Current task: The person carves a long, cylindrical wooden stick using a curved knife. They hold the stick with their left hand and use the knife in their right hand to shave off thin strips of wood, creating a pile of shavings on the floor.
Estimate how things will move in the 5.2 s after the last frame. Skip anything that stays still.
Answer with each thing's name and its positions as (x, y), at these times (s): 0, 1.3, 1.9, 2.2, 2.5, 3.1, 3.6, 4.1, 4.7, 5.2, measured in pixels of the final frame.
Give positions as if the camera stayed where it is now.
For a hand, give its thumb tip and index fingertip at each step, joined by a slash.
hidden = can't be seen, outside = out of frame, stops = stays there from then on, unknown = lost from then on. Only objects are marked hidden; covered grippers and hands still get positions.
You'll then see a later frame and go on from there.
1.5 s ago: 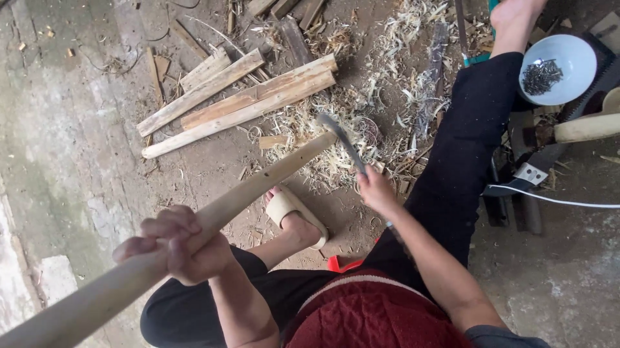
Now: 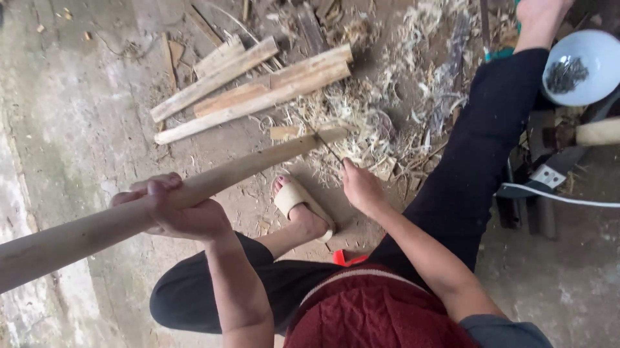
long cylindrical wooden stick: (174, 201) (160, 203) (159, 199) (162, 216) (158, 229) (167, 293) (162, 235) (168, 180) (174, 174) (173, 169)
curved knife: (349, 169) (357, 160) (349, 129) (311, 92) (309, 112) (350, 145) (394, 173) (354, 162) (344, 165) (347, 161)
flat reddish wooden slat: (271, 81) (271, 81) (271, 81) (271, 81) (260, 85) (276, 126) (274, 118) stops
short pale rounded wooden pole: (254, 106) (254, 106) (254, 106) (254, 106) (240, 108) (240, 138) (241, 132) stops
left hand: (154, 189)/(134, 190) (137, 190)/(112, 192) (181, 171)/(165, 177) (207, 177)/(195, 184) (203, 188)/(194, 195) (188, 271)/(166, 268) (226, 174)/(204, 193) (182, 138)/(178, 155) (175, 144)/(154, 141) (161, 135)/(155, 149)
right hand: (344, 173)/(344, 165) (361, 164)/(358, 152) (341, 129)/(343, 127) (306, 95)/(311, 95) (310, 116)/(308, 113) (343, 146)/(345, 149) (385, 169)/(383, 180) (345, 165)/(348, 160) (342, 168)/(342, 163) (344, 163)/(345, 157)

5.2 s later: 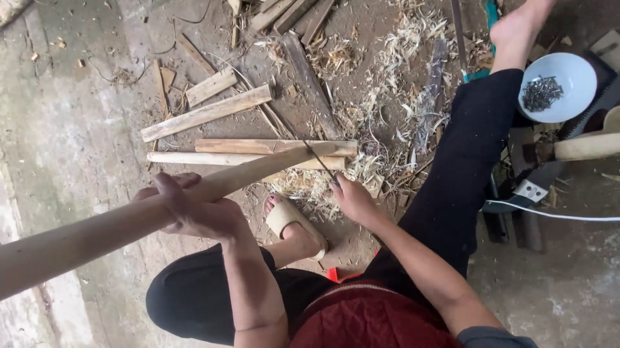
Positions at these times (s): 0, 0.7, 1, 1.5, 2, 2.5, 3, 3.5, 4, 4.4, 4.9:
long cylindrical wooden stick: (170, 203) (159, 211) (165, 206) (161, 207) (155, 205) (163, 202) (167, 203) (172, 199) (169, 204) stops
curved knife: (337, 184) (322, 186) (316, 198) (326, 184) (333, 180) (329, 185) (317, 195) (317, 199) (343, 177) (341, 181) (349, 185)
left hand: (159, 173)/(153, 185) (130, 186)/(129, 195) (123, 191)/(120, 201) (127, 185)/(122, 197) (138, 180)/(135, 187) (130, 179)/(128, 190) (147, 185)/(127, 188) (136, 188)/(137, 192) (143, 183)/(140, 192) (144, 184)/(137, 193) (137, 190)/(130, 197)
right hand: (334, 186)/(336, 180) (320, 189)/(322, 182) (313, 201)/(316, 192) (325, 185)/(325, 180) (331, 182)/(332, 177) (325, 187)/(327, 184) (317, 199)/(319, 198) (318, 202)/(320, 195) (339, 181)/(341, 181) (336, 185)/(339, 184) (345, 188)/(346, 186)

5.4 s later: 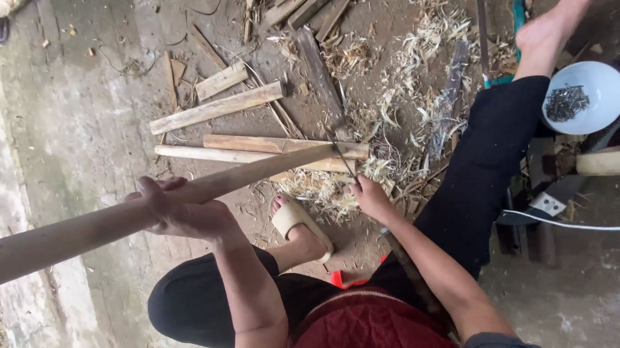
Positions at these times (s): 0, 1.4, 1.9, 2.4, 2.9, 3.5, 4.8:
long cylindrical wooden stick: (172, 200) (170, 208) (177, 200) (170, 192) (174, 189) (170, 189) (173, 184)
curved knife: (357, 183) (317, 201) (327, 200) (336, 196) (324, 200) (313, 212) (338, 197)
left hand: (141, 177)/(135, 188) (161, 181)/(152, 194) (165, 176)/(184, 185) (160, 168)/(166, 182) (147, 169)/(152, 181) (137, 167)/(135, 182) (132, 164)/(128, 178)
right hand: (351, 188)/(355, 187) (321, 202)/(323, 214) (324, 200)/(324, 207) (336, 192)/(334, 205) (322, 198)/(325, 212) (312, 211)/(309, 217) (338, 198)/(339, 210)

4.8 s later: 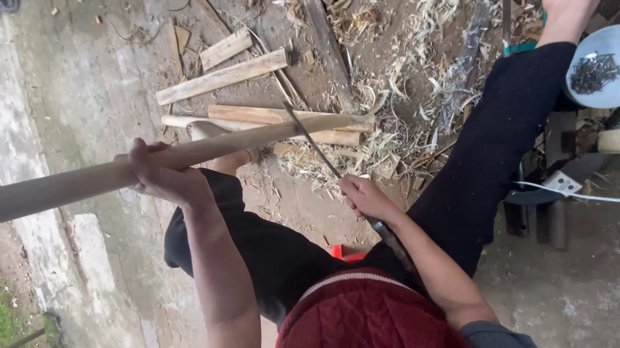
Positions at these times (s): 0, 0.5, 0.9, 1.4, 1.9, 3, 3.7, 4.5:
long cylindrical wooden stick: (174, 159) (176, 162) (175, 159) (179, 161) (178, 161) (190, 176) (186, 157) (190, 152)
curved knife: (343, 182) (353, 178) (345, 173) (351, 171) (367, 171) (334, 182) (323, 195) (335, 193)
left hand: (133, 135)/(130, 149) (140, 146)/(142, 155) (132, 139)/(128, 152) (133, 150)/(128, 155) (132, 150)/(126, 154) (141, 168)/(145, 173) (135, 149)/(136, 152) (133, 143)/(140, 147)
right hand: (343, 182)/(343, 195) (349, 173)/(346, 179) (343, 172)/(343, 184) (348, 173)/(343, 177) (359, 170)/(357, 176) (328, 187)/(327, 192) (316, 197)/(315, 199) (327, 195)/(336, 200)

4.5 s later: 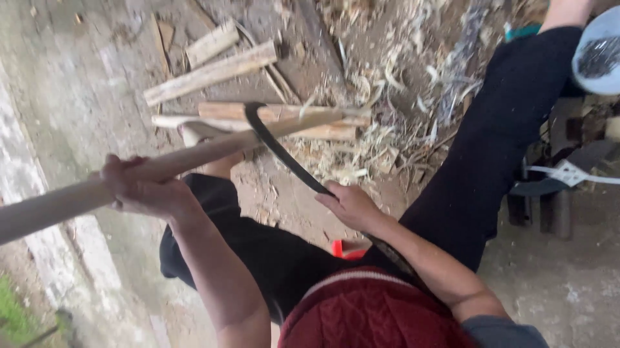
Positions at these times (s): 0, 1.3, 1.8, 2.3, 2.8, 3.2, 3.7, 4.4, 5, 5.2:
long cylindrical wooden stick: (170, 166) (170, 172) (167, 178) (167, 177) (172, 172) (169, 174) (166, 170) (163, 179) (159, 183) (157, 188)
curved knife: (327, 193) (346, 175) (361, 171) (356, 172) (344, 182) (343, 178) (339, 182) (349, 181) (362, 170) (348, 181)
left hand: (105, 164)/(114, 166) (121, 167)/(117, 169) (123, 165)/(129, 176) (130, 167)/(107, 175) (120, 161)/(91, 171) (120, 165)/(92, 175) (121, 162)/(95, 169) (103, 183)/(119, 173) (92, 207)/(106, 176) (94, 210)/(106, 183)
right hand: (319, 197)/(328, 200) (337, 177)/(344, 185) (351, 172)/(359, 180) (351, 173)/(353, 180) (333, 184)/(338, 191) (335, 178)/(338, 187) (330, 186)/(332, 191) (343, 180)/(344, 186) (356, 173)/(356, 179) (339, 185)/(339, 190)

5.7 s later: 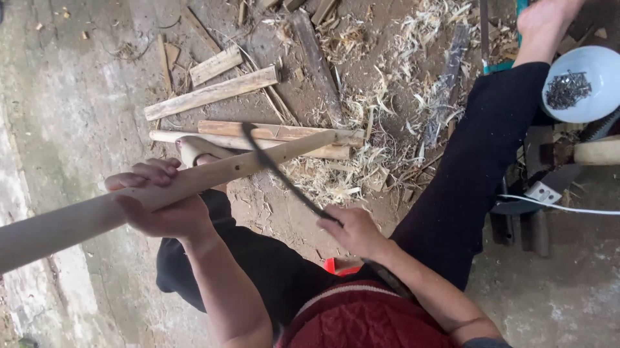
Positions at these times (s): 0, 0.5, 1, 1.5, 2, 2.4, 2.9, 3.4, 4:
long cylindrical wooden stick: (170, 190) (164, 189) (168, 186) (167, 186) (144, 197) (135, 195) (146, 188) (153, 182) (158, 186)
curved knife: (329, 218) (326, 215) (320, 225) (321, 229) (320, 230) (321, 225) (340, 197) (355, 192) (331, 210)
left hand: (119, 200)/(138, 184) (119, 199)/(135, 181) (112, 191)/(129, 180) (116, 185)/(136, 176) (132, 179)/(150, 179) (123, 178)/(139, 179) (111, 177)/(131, 173) (105, 178)/(125, 174) (103, 182)/(118, 176)
right hand: (320, 220)/(324, 225) (319, 223)/(320, 224) (310, 233)/(315, 235) (311, 236)/(316, 240) (310, 238)/(317, 245) (315, 230)/(319, 237) (333, 199)/(338, 214) (344, 196)/(351, 204) (324, 215)/(331, 218)

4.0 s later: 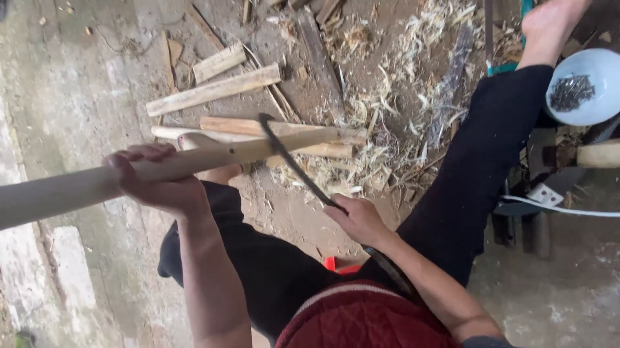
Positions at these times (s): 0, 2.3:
curved knife: (334, 205) (545, 318)
right hand: (327, 209)/(334, 214) (521, 316)/(535, 333)

